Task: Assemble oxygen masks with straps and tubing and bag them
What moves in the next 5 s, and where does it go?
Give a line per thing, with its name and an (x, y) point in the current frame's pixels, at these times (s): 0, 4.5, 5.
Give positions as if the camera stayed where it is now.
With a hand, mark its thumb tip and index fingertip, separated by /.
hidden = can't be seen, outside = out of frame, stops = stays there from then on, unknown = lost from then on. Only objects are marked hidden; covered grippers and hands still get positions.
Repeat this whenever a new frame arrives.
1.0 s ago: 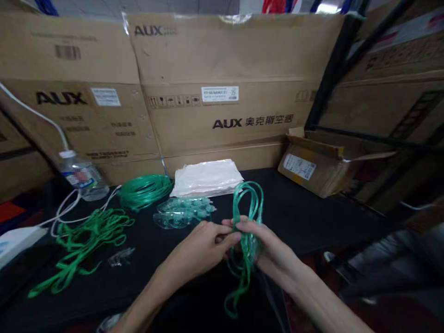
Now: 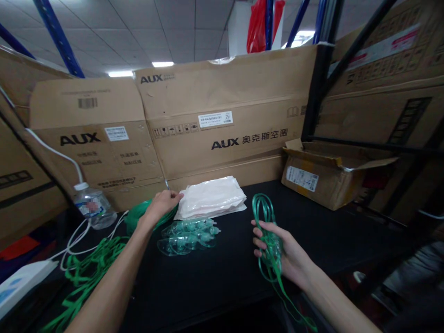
oxygen mask with coiled green tubing and strap: (268, 242) (260, 245) (278, 253)
white and clear packaging bag: (210, 195) (268, 250) (266, 251)
left hand: (184, 197)/(181, 195) (304, 297)/(312, 303) (278, 238)/(283, 242)
right hand: (258, 222)/(253, 222) (270, 245)/(255, 238) (294, 309)/(286, 266)

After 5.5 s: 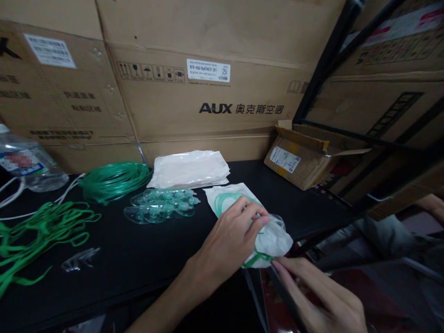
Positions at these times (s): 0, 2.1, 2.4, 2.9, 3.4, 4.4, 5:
oxygen mask with coiled green tubing and strap: (262, 229) (260, 174) (253, 171) (261, 169) (260, 175) stops
white and clear packaging bag: (248, 225) (264, 176) stops
left hand: (265, 218)/(268, 223) (223, 261)/(231, 250) (220, 262)/(229, 254) (219, 261)/(222, 252) (193, 235)/(201, 223) (167, 218)/(169, 199) (168, 211)/(171, 198)
right hand: (280, 273)/(267, 265) (290, 180)/(294, 178) (246, 173)/(248, 164) (245, 165)/(248, 160) (213, 167)/(214, 162) (188, 207)/(182, 193) (193, 206)/(189, 195)

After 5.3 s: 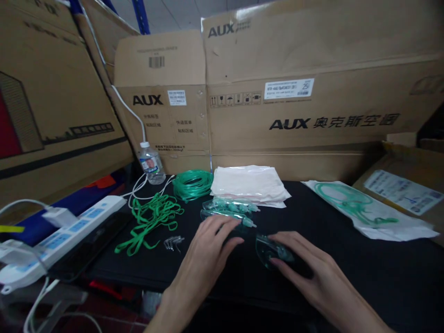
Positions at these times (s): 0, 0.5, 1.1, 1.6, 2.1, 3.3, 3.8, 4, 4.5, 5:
clear green oxygen mask: (272, 252) (262, 267) (262, 272) (263, 282) (265, 285) (265, 293) (264, 285) (263, 286) (261, 277) (248, 255)
small metal nose clip: hidden hidden (232, 258) (246, 276) (248, 279) (248, 285) (248, 278) (245, 278) (246, 277) (237, 247)
left hand: (236, 239)/(240, 222) (178, 256)/(184, 233) (238, 268)/(243, 246) (247, 286)/(255, 265) (249, 289)/(261, 270) (247, 288)/(258, 273) (247, 286)/(252, 270) (248, 288)/(252, 276) (240, 282)/(248, 275) (233, 253)/(234, 241)
right hand: (272, 257)/(267, 243) (270, 276)/(260, 249) (262, 285)/(256, 262) (259, 291)/(251, 284) (258, 289)/(249, 286) (261, 303)/(255, 300) (258, 296)/(254, 285) (259, 297)/(255, 287) (262, 274)/(250, 270) (243, 268)/(244, 249)

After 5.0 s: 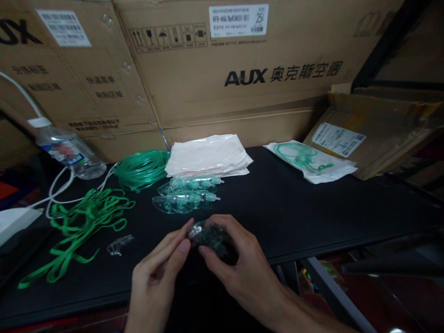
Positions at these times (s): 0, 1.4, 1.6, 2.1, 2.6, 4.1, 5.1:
clear green oxygen mask: (208, 236) (203, 229) (204, 229) (203, 232) (205, 237) (204, 238) (201, 253)
left hand: (190, 239)/(193, 225) (198, 229)/(195, 223) (198, 228)/(195, 222) (199, 231)/(194, 223) (195, 233)/(192, 224) (189, 235)/(204, 234) (190, 244)/(209, 241)
right hand: (204, 251)/(202, 231) (206, 228)/(200, 229) (205, 228)/(201, 229) (204, 230)/(199, 230) (208, 231)/(204, 235) (202, 259)/(192, 231) (207, 256)/(201, 220)

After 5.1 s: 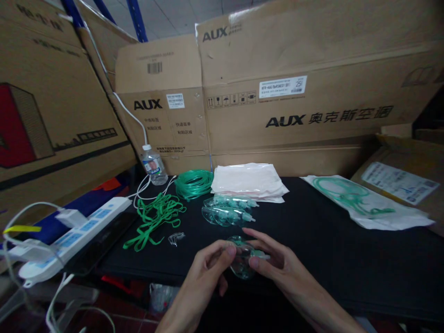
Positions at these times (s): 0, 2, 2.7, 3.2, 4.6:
clear green oxygen mask: (242, 256) (271, 235) (285, 247) (279, 257) (276, 271)
small metal nose clip: hidden (264, 237) (279, 252) (274, 266) (269, 282)
green elastic strap: hidden (212, 152) (224, 224) (226, 223) (231, 231)
left hand: (237, 245)/(248, 250) (212, 64)/(211, 59) (260, 245)/(261, 245) (258, 243)/(260, 245) (265, 261)/(276, 257)
right hand: (249, 258)/(241, 231) (286, 245)/(270, 221) (291, 255)/(278, 226) (287, 272)/(268, 237) (280, 292)/(260, 248)

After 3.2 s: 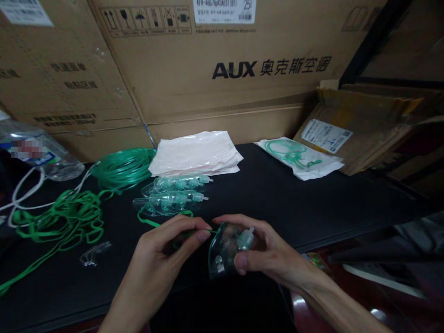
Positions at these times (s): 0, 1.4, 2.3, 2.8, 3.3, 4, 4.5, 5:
clear green oxygen mask: (227, 249) (225, 263) (225, 244) (224, 248) (225, 250) (266, 240) (260, 220) (254, 222)
small metal nose clip: (219, 265) (216, 282) hidden hidden (224, 262) (238, 239) (248, 224) hidden
green elastic strap: (156, 223) (162, 233) (163, 232) (157, 240) (141, 261) (195, 240) (203, 270) (199, 288)
left hand: (205, 233)/(208, 235) (212, 257)/(225, 247) (211, 248)/(220, 239) (214, 250)/(217, 235) (121, 254)/(132, 236) (144, 233)/(157, 221) (163, 243)/(161, 245) (144, 245)/(142, 240)
right hand: (234, 270)/(216, 224) (228, 293)/(208, 238) (225, 244)/(215, 249) (235, 265)/(225, 236) (240, 253)/(218, 233) (279, 249)/(254, 219) (266, 219)/(248, 208) (262, 218)/(244, 213)

